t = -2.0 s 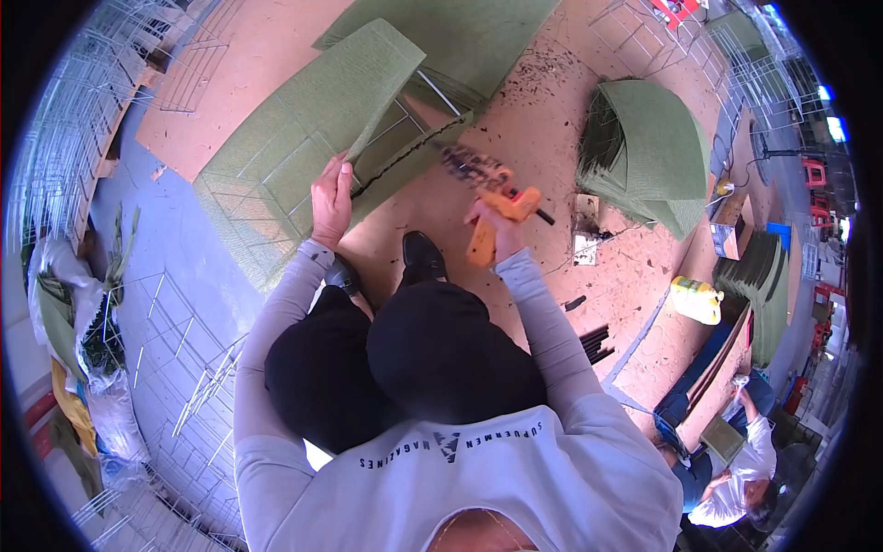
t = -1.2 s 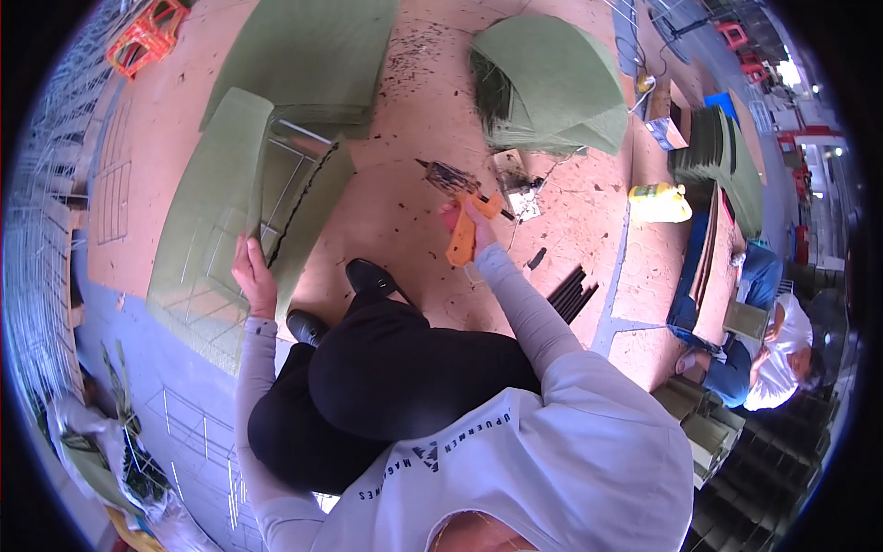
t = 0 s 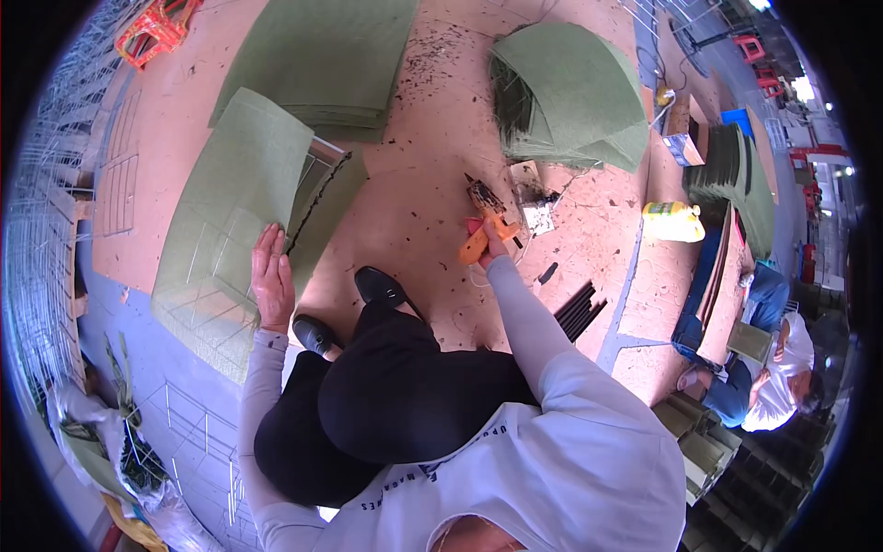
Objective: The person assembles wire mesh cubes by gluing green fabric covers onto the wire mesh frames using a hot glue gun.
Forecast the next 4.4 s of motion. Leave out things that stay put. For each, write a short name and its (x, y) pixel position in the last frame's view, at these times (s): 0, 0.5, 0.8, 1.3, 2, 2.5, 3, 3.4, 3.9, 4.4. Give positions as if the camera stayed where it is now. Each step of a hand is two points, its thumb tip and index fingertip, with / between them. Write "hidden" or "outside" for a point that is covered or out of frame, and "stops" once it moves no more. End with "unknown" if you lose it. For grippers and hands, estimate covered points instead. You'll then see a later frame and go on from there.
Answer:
orange hot glue gun: (490, 221) (474, 234) stops
left hand: (284, 252)/(283, 228) (289, 254)/(285, 231) (296, 251)/(292, 229) (305, 255)/(300, 244) (307, 259)/(306, 247) (309, 260)/(308, 247) (308, 260)/(310, 248) (306, 263)/(309, 247) stops
right hand: (490, 218)/(482, 218) (417, 149)/(421, 181) (294, 123)/(328, 134) (355, 144)/(369, 146) (358, 150)/(368, 154) (362, 150)/(371, 156) (364, 151)/(370, 156) stops

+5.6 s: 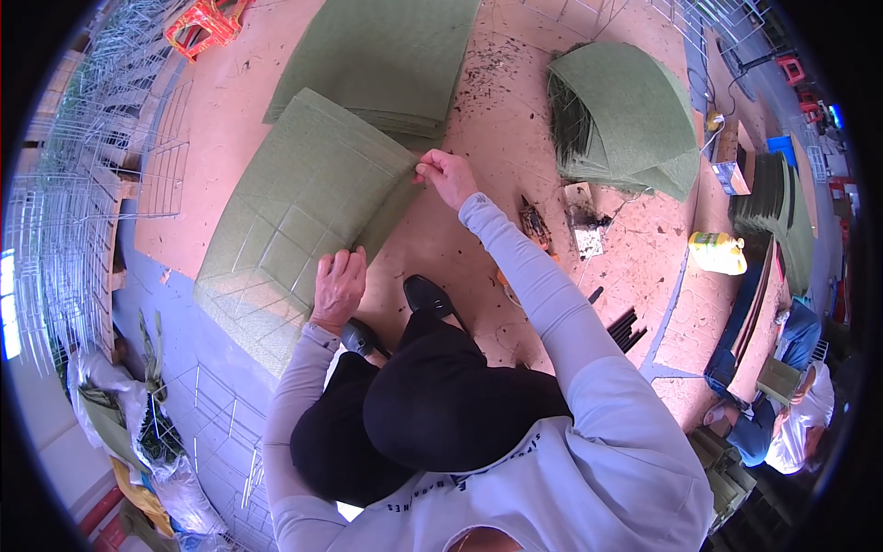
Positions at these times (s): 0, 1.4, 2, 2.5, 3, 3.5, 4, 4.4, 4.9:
left hand: (360, 271)/(361, 248) (400, 197)/(405, 193) (409, 192)/(408, 191) (409, 192)/(407, 189) (415, 195)/(411, 194) (412, 193)/(410, 193) stops
right hand: (419, 168)/(421, 170) (419, 174)/(421, 176) (427, 154)/(426, 163) (405, 165)/(410, 161) (413, 161)/(418, 157) (424, 176)/(428, 176) (419, 178)/(421, 175) (418, 176)/(419, 175) (412, 185)/(415, 185)

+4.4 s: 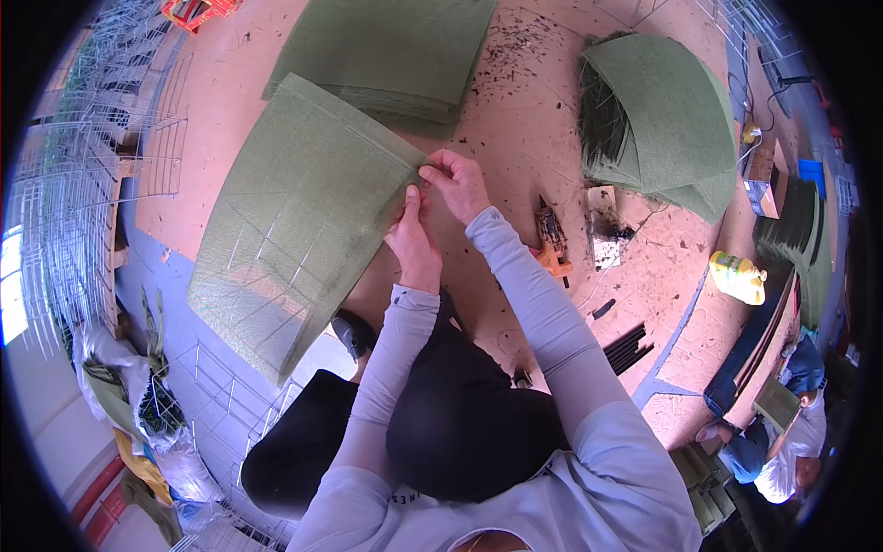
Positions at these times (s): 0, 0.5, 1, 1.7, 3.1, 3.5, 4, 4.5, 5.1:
left hand: (411, 189)/(407, 185) (410, 189)/(412, 185) (403, 197)/(397, 193) (394, 202)/(392, 200) (405, 191)/(401, 196) (414, 182)/(410, 187) (422, 191)/(414, 194) (411, 197)/(408, 202) (408, 198)/(401, 200)
right hand: (422, 171)/(424, 170) (416, 182)/(418, 182) (414, 176)/(420, 177) (407, 181)/(412, 181) (420, 180)/(424, 179) (427, 173)/(428, 175) (377, 149)/(361, 118) (378, 158)/(359, 126) (376, 159)/(358, 126)

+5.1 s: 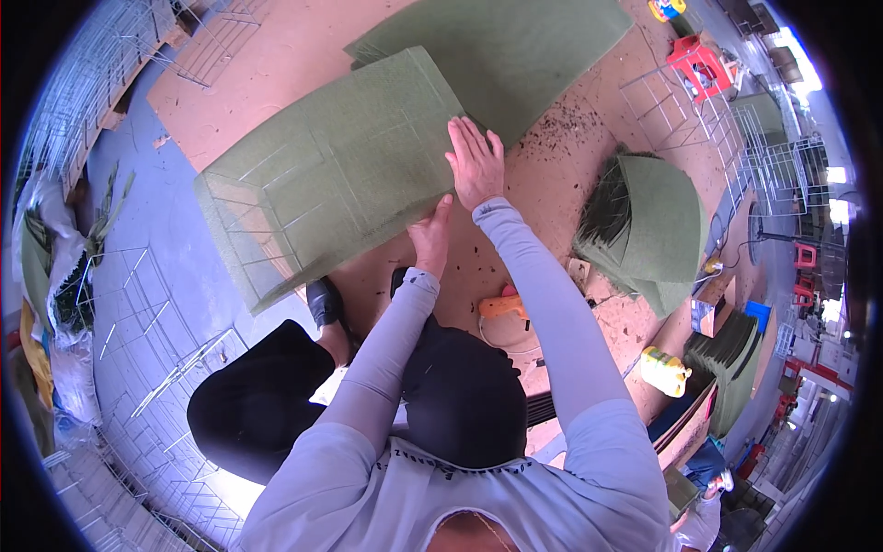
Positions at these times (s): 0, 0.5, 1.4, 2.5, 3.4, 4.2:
left hand: (449, 199)/(442, 198) (439, 204)/(438, 210) (427, 208)/(431, 220) (415, 214)/(420, 228) (419, 208)/(423, 218) (405, 217)/(413, 235)
right hand: (446, 155)/(453, 121) (433, 154)/(435, 121) (429, 158)/(431, 126) (417, 164)/(417, 131) (414, 171)/(407, 139) (409, 164)/(409, 132)

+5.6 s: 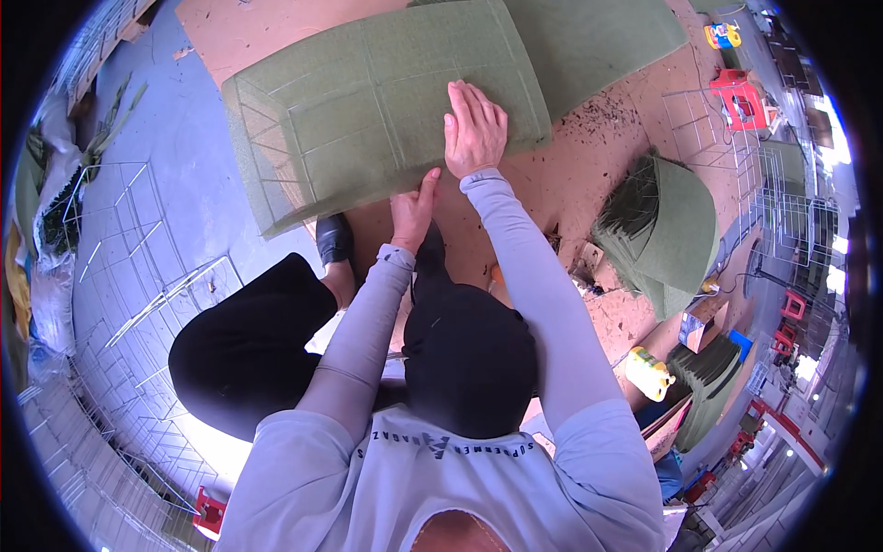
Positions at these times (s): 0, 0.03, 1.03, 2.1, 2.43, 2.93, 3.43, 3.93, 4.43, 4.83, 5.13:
orange hot glue gun: (498, 277) (498, 277) (498, 277) (498, 277) (498, 277) (498, 277) (498, 277) (520, 260) (528, 264) (561, 265) (584, 194)
green fabric cover on wire frame: (382, 112) (382, 112) (384, 110) (389, 106) (384, 106) (384, 105) (390, 103) (373, 101) (396, 107) (408, 113) (396, 110)
left hand: (436, 171)/(435, 195) (435, 170)/(434, 194) (421, 177)/(426, 200) (414, 174)/(421, 185) (413, 171)/(421, 180) (406, 169)/(412, 176) (380, 189)/(386, 190) (273, 211)/(267, 202) (303, 225)/(299, 219) (314, 249)/(309, 222) (312, 217)/(316, 213)

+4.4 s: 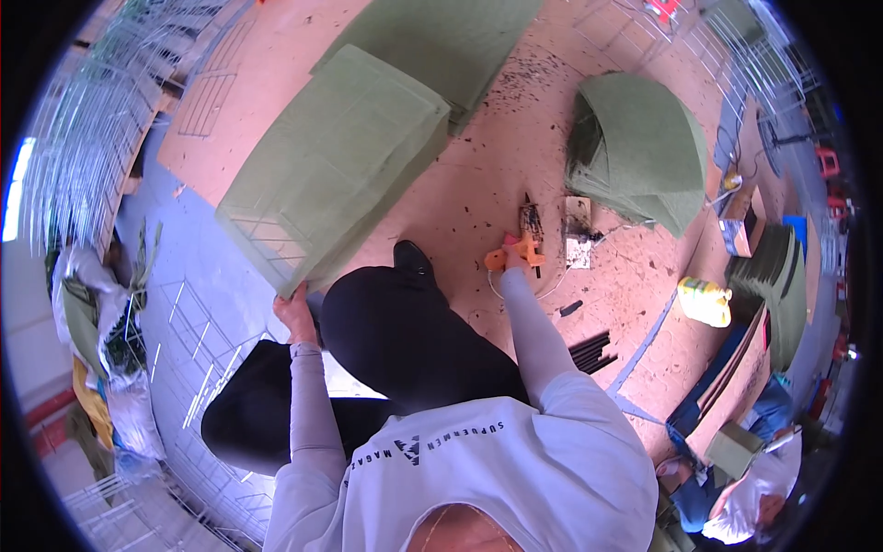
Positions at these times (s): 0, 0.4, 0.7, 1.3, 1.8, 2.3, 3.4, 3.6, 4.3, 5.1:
orange hot glue gun: (524, 244) (540, 225) (496, 146) (427, 88) (450, 193) (391, 237) (397, 231) (379, 234) (384, 235) (387, 230)
green fabric cover on wire frame: (333, 166) (333, 166) (327, 168) (305, 164) (299, 168) (295, 164) (317, 155) (317, 149) (300, 157) hidden
left hand: (300, 280)/(299, 278) (307, 293)/(303, 276) (301, 271)/(308, 268) (320, 255)/(326, 251) (314, 266)/(304, 248) (301, 256)/(297, 248) (316, 273)/(296, 256) (294, 263)/(255, 249) (296, 254)/(293, 254) unknown
right hand: (503, 244)/(511, 253) (522, 235)/(528, 226) (485, 163)/(486, 142) (420, 116)/(425, 88) (452, 221)/(437, 182) (415, 265)/(399, 241) (381, 291)/(384, 276) (375, 267)/(370, 244) (399, 261)/(389, 242) (403, 250)/(397, 238)

